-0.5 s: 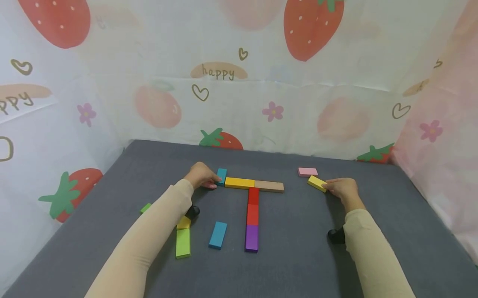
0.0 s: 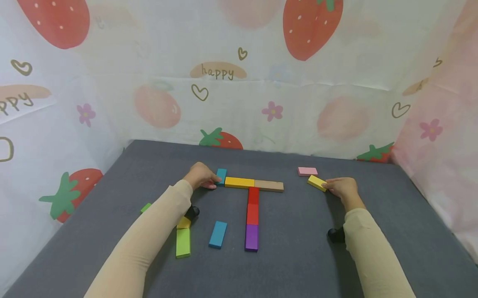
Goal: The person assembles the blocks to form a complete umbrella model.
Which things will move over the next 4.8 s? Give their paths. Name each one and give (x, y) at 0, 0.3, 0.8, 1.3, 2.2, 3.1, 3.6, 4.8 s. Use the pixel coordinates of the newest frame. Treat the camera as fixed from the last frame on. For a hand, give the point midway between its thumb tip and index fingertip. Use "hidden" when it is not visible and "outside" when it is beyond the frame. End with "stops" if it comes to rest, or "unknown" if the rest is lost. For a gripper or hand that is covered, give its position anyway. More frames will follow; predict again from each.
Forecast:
short yellow block: (317, 183) (318, 183) (318, 183) (318, 183) (304, 185) (294, 185) (290, 184) (289, 184)
right hand: (316, 181) (316, 181) (316, 181) (316, 181) (302, 184) (292, 184) (288, 184) (287, 183)

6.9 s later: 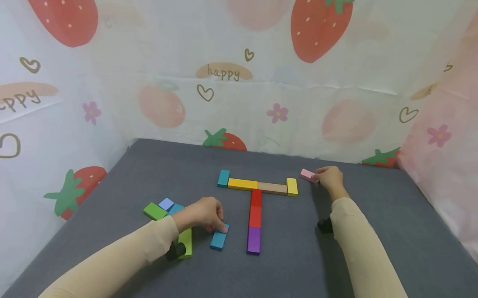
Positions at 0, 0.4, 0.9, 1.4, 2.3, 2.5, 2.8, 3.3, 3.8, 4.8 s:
teal blue rectangular block: (219, 237) (208, 205) (202, 181) (215, 165) (234, 163) stops
pink block: (308, 175) (315, 181) (322, 189) (321, 189) (322, 189) (322, 189) (322, 189) (321, 189) (321, 189) (317, 184)
left hand: (221, 221) (211, 194) (200, 178) (211, 165) (228, 162) (228, 162) (228, 162) (227, 162) (211, 167) (163, 197)
right hand: (307, 173) (314, 180) (318, 191) (318, 190) (318, 190) (319, 190) (319, 190) (318, 191) (317, 190) (313, 186)

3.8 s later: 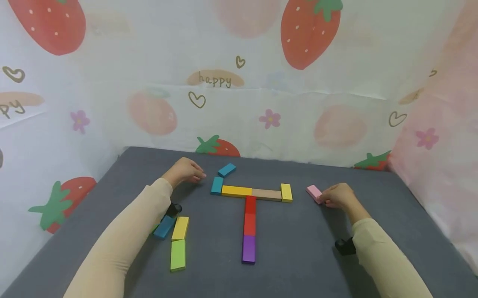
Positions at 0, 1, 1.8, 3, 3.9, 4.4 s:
darker green block: (147, 223) (146, 223) (145, 224) (232, 154) (248, 162) (246, 163)
left hand: (205, 174) (155, 206) (145, 218) (227, 156) (242, 161) (241, 162)

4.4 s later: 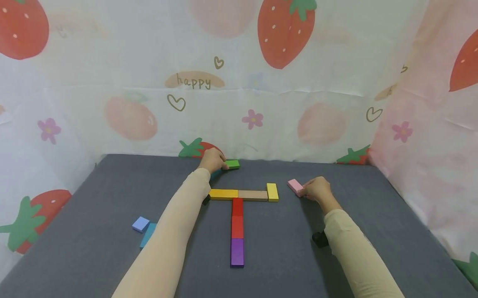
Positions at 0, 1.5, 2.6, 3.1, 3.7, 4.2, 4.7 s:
teal blue rectangular block: (148, 234) (148, 234) (148, 234) (150, 235) (151, 230) (164, 200) (190, 182)
left hand: (227, 164) (221, 155) (141, 216) (151, 231) (153, 228) (165, 201) (189, 182)

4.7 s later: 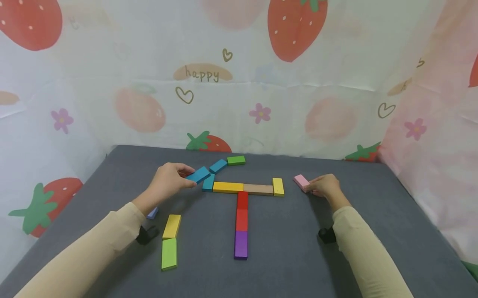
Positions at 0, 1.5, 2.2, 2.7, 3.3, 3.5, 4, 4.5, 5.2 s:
teal blue rectangular block: (197, 175) (254, 152) (257, 160) stops
left hand: (196, 176) (249, 152) (253, 158) (252, 159) (251, 160) (250, 160) (238, 149) (189, 154) (145, 184)

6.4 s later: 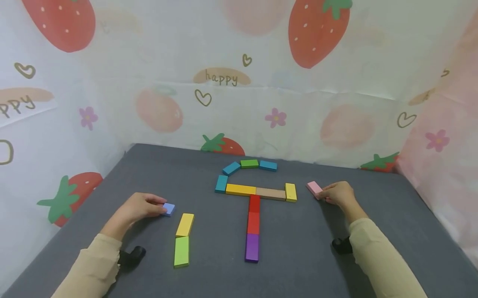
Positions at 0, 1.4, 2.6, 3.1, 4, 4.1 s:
pink block: (315, 190) (302, 178) (286, 175) stops
right hand: (311, 191) (299, 179) (283, 176) stops

